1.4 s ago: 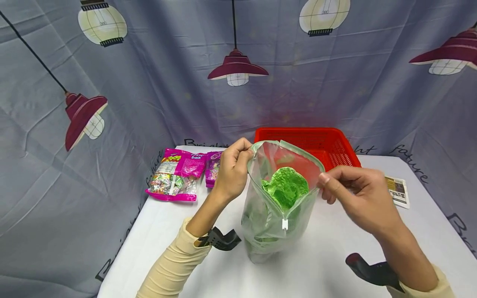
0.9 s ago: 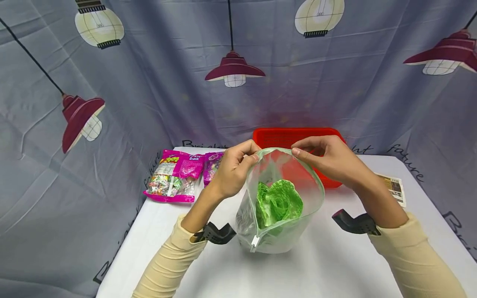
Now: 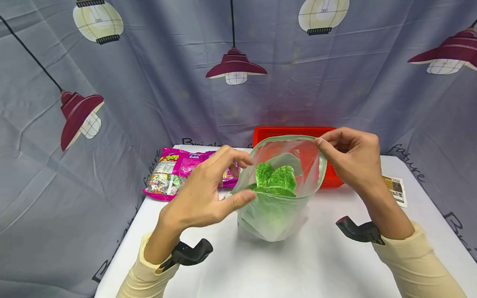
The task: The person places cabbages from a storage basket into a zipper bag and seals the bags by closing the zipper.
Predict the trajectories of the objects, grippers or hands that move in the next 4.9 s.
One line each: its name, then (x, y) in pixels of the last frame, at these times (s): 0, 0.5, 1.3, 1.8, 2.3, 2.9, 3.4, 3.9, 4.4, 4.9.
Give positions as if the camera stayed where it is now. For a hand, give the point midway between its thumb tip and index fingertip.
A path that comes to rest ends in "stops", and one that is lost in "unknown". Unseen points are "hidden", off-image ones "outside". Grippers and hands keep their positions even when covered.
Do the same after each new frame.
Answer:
translucent zipper bag with cabbages: (279, 190) (280, 185) (283, 181) (286, 191) (288, 195) (285, 195) (286, 196) (284, 198) stops
left hand: (258, 178) (239, 168) (233, 141) (240, 150) (253, 155) (259, 160) (256, 161) (249, 160) (242, 160) (234, 157)
right hand: (324, 142) (339, 146) (362, 159) (359, 160) (291, 168) (263, 164) (266, 165) (281, 166) (302, 167) (323, 168)

